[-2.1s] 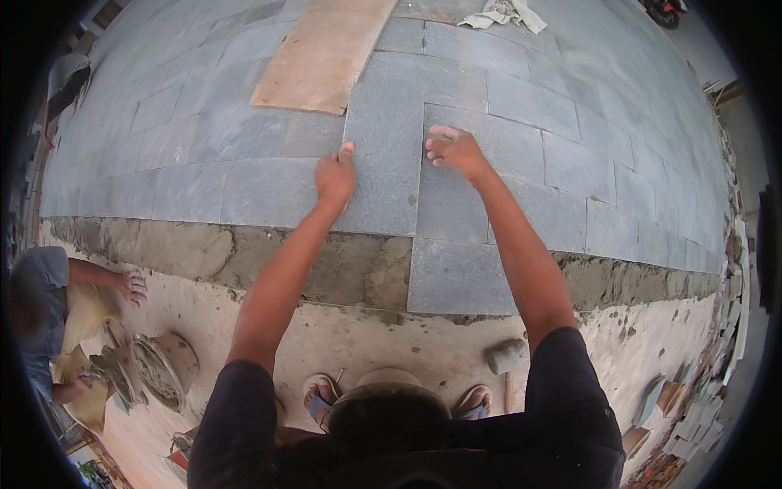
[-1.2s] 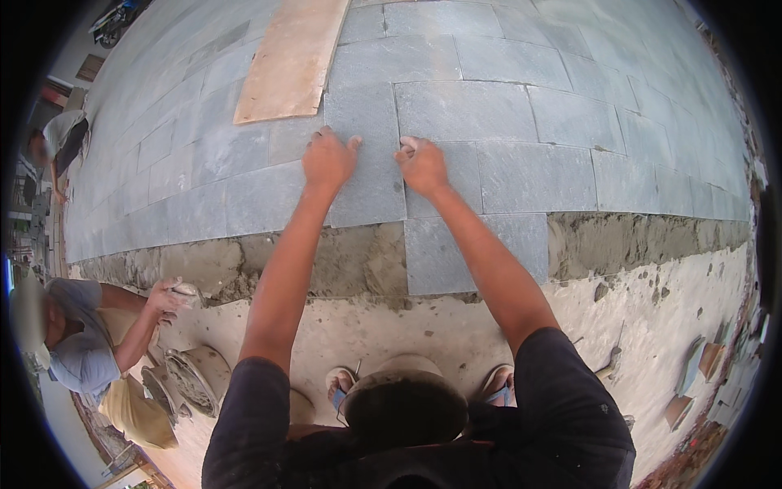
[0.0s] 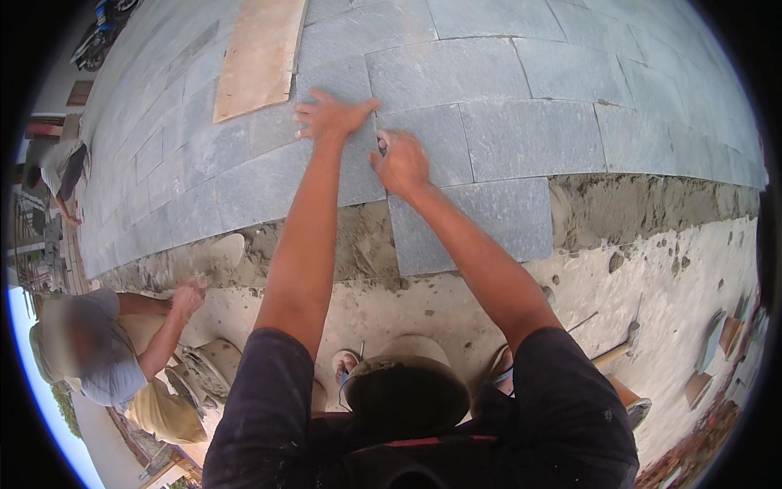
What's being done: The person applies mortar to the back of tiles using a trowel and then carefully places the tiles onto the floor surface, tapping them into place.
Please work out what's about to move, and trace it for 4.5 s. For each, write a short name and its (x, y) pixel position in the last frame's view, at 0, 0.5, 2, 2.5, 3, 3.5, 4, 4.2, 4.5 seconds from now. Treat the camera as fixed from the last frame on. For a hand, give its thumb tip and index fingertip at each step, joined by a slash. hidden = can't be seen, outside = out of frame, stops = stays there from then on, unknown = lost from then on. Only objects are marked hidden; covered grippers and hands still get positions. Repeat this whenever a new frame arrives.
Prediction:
right hand: (372, 156)/(381, 134) (372, 154)/(379, 133) (383, 157)/(386, 136) (381, 156)/(386, 135) (383, 155)/(387, 138) (382, 157)/(386, 137) (383, 156)/(389, 136) (383, 155)/(388, 136) (403, 150)/(407, 129)

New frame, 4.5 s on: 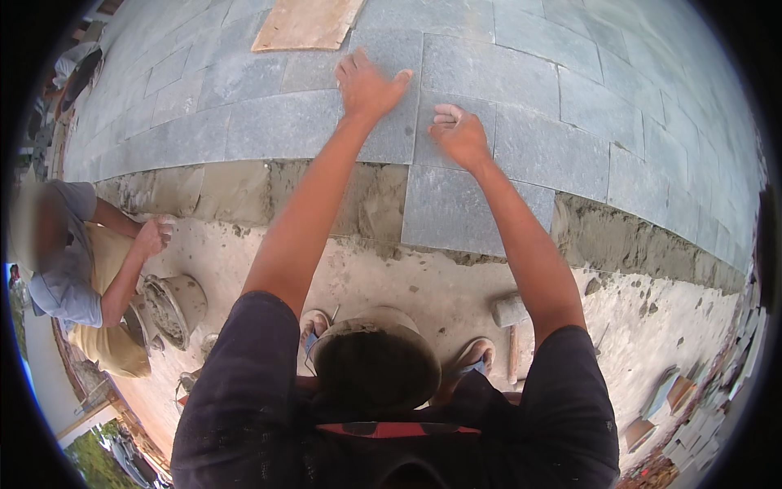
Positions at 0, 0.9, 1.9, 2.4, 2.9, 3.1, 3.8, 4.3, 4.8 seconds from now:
left hand: (409, 78)/(357, 51) (409, 195)/(403, 191) (411, 197)/(407, 191) (417, 160)/(392, 142) (416, 124)/(359, 84) unknown
right hand: (432, 128)/(439, 111) (547, 211)/(548, 217) (554, 212)/(553, 216) stops

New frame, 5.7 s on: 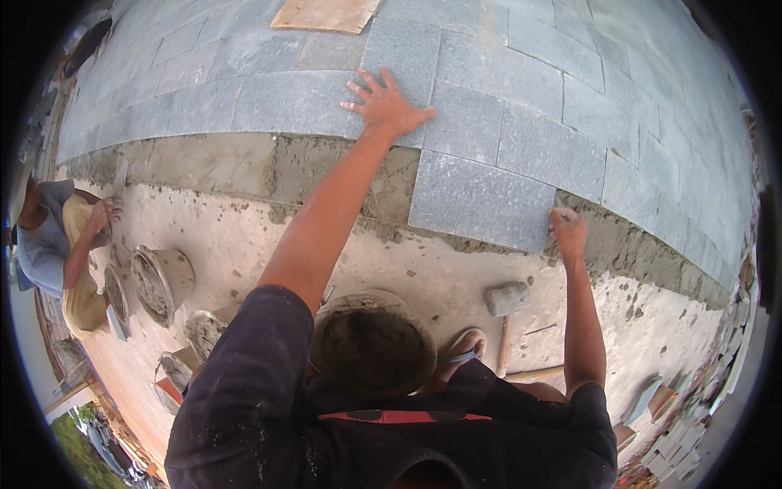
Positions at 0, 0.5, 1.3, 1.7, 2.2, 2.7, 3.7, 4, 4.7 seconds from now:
rubber mallet with wooden handle: (506, 312) (506, 312) (528, 306) (549, 226) (523, 223) (503, 229) (516, 191) (489, 169) (439, 174)
right hand: (552, 210)/(551, 214) (569, 262)/(570, 265) (519, 328)/(522, 334) (537, 255)/(537, 262) (519, 252)/(524, 250) (506, 260)/(513, 252) (516, 229)/(522, 228) (502, 211)/(510, 200) (465, 205)/(469, 195)

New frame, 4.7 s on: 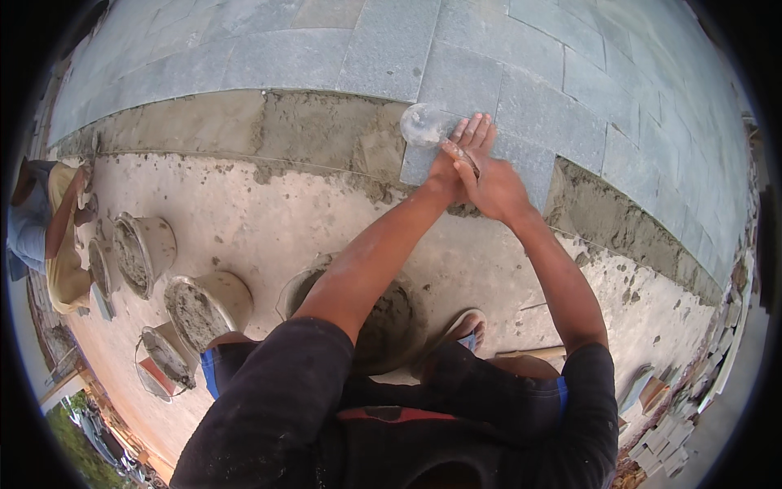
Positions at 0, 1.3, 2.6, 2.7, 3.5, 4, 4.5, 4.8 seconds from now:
rubber mallet with wooden handle: (434, 132) (517, 155) (545, 213) (526, 207) (524, 207) (529, 205) (542, 182) (540, 170)
right hand: (460, 163)/(464, 155) (520, 190)/(525, 187) (535, 235)/(534, 238) (527, 237)/(529, 237) (523, 237)/(526, 233) (526, 236)/(530, 234) (537, 217)/(540, 216) (535, 199)/(538, 196)

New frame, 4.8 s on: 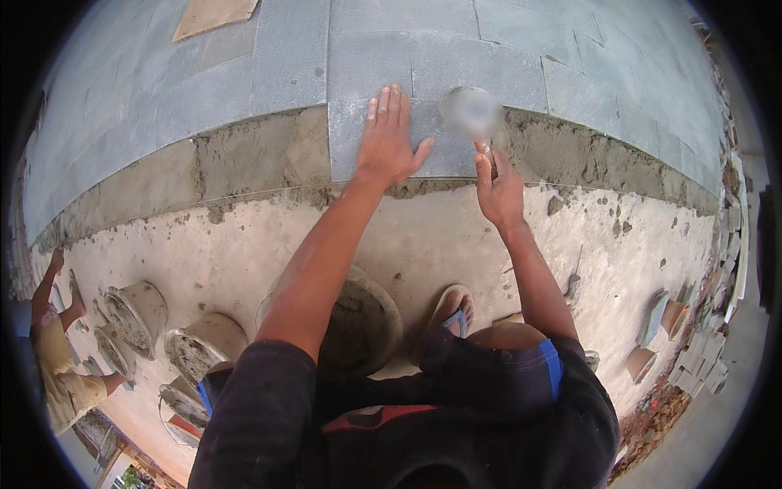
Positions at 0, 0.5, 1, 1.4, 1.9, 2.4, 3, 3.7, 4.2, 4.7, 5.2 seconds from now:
rubber mallet with wooden handle: (475, 126) (472, 130) (485, 150) (473, 129) (462, 118) (453, 105) (455, 103) (399, 82) (356, 100) (355, 107) (496, 106)
right hand: (478, 157)/(482, 154) (474, 158)/(480, 155) (481, 183)/(486, 181) (472, 164)/(476, 156) (467, 148)/(473, 145) (461, 141)/(468, 138) (466, 140)/(473, 138) (422, 123)/(431, 112) (387, 128)/(394, 111) (389, 132)/(394, 116) (509, 151)/(512, 140)

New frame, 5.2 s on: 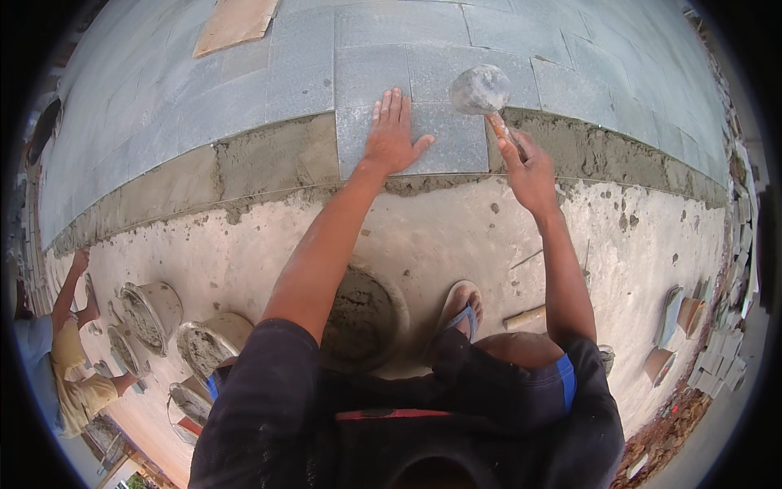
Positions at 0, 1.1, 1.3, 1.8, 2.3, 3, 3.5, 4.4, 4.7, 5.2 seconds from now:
rubber mallet with wooden handle: (486, 103) (466, 229) (468, 240) (486, 247) (485, 250) (475, 189) (412, 124) (394, 121) (468, 169) (471, 241)
left hand: (430, 135)/(403, 96) (382, 146)/(372, 108) (384, 146)/(372, 107) (392, 154)/(379, 109) (397, 156)/(379, 107) (379, 156)/(357, 107) (363, 161)/(340, 120) (362, 156)/(341, 122) (413, 157)/(396, 116) (430, 189)/(419, 110)
right hand: (501, 142)/(505, 134) (474, 261)/(475, 258) (473, 272)/(473, 275) (475, 276)/(479, 282) (476, 279)/(486, 279) (478, 227)/(484, 222) (436, 162)/(441, 140) (417, 159)/(421, 137) (471, 208)/(474, 195) (473, 269)/(476, 265)

